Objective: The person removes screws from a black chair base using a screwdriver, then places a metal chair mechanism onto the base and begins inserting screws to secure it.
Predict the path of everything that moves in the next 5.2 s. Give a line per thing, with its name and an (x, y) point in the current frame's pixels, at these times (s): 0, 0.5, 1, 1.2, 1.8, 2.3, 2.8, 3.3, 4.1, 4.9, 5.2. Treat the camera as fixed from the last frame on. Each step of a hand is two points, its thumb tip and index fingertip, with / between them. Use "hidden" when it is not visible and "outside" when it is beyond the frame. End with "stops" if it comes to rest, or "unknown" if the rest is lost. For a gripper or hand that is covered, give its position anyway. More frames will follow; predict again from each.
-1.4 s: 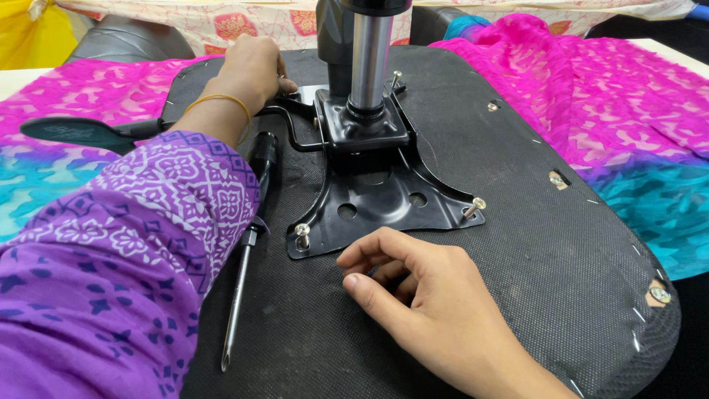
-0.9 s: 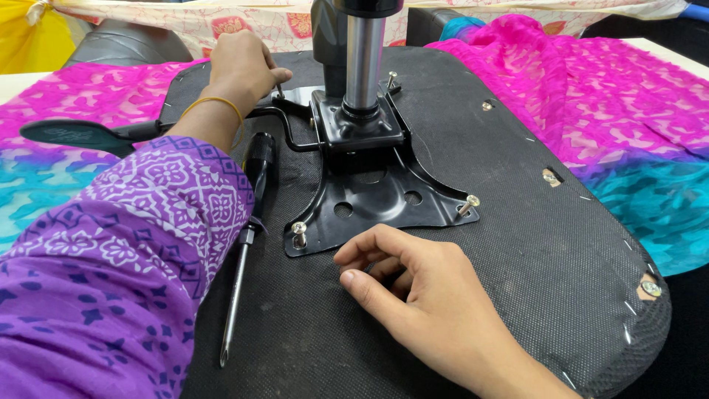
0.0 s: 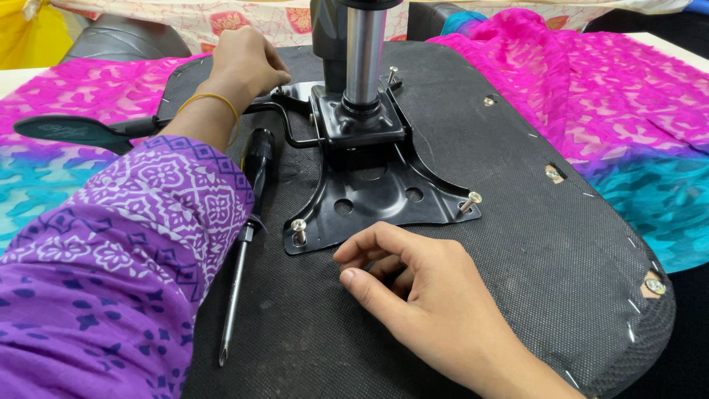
silver screw: (471, 202) (471, 202) (471, 202) (471, 202) (471, 202) (462, 213) (464, 202) (462, 207) (462, 205) (462, 216) (462, 216)
left hand: (282, 78)/(278, 69) (284, 74)/(272, 70) (294, 72)/(279, 73) (285, 76)/(280, 73) (266, 21)/(264, 19) (296, 241)/(293, 207) (309, 234)/(296, 228) (292, 256)/(275, 222) (288, 249)/(284, 220) (299, 250)/(291, 223) (297, 255)/(290, 223)
right hand: (347, 280)/(344, 263) (347, 279)/(346, 265) (347, 280)/(348, 265) (347, 279)/(349, 265) (464, 203)/(472, 174) (459, 217)/(453, 196) (447, 212)/(473, 195) (473, 203)/(463, 193) (457, 213)/(477, 203) (411, 84)/(405, 70) (407, 86)/(402, 70)

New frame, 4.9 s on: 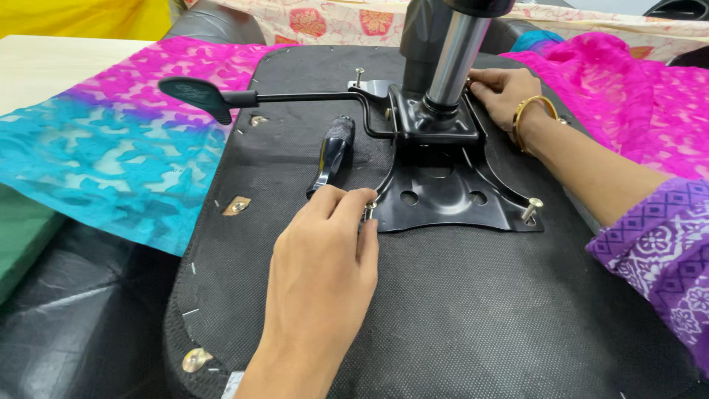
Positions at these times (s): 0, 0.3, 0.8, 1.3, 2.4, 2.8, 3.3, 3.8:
right hand: (474, 86)/(469, 72) (471, 87)/(468, 72) (464, 82)/(476, 83) (465, 73)/(476, 80) (467, 78)/(469, 74) (470, 74)/(470, 78) (464, 71)/(473, 88) (467, 77)/(468, 79)

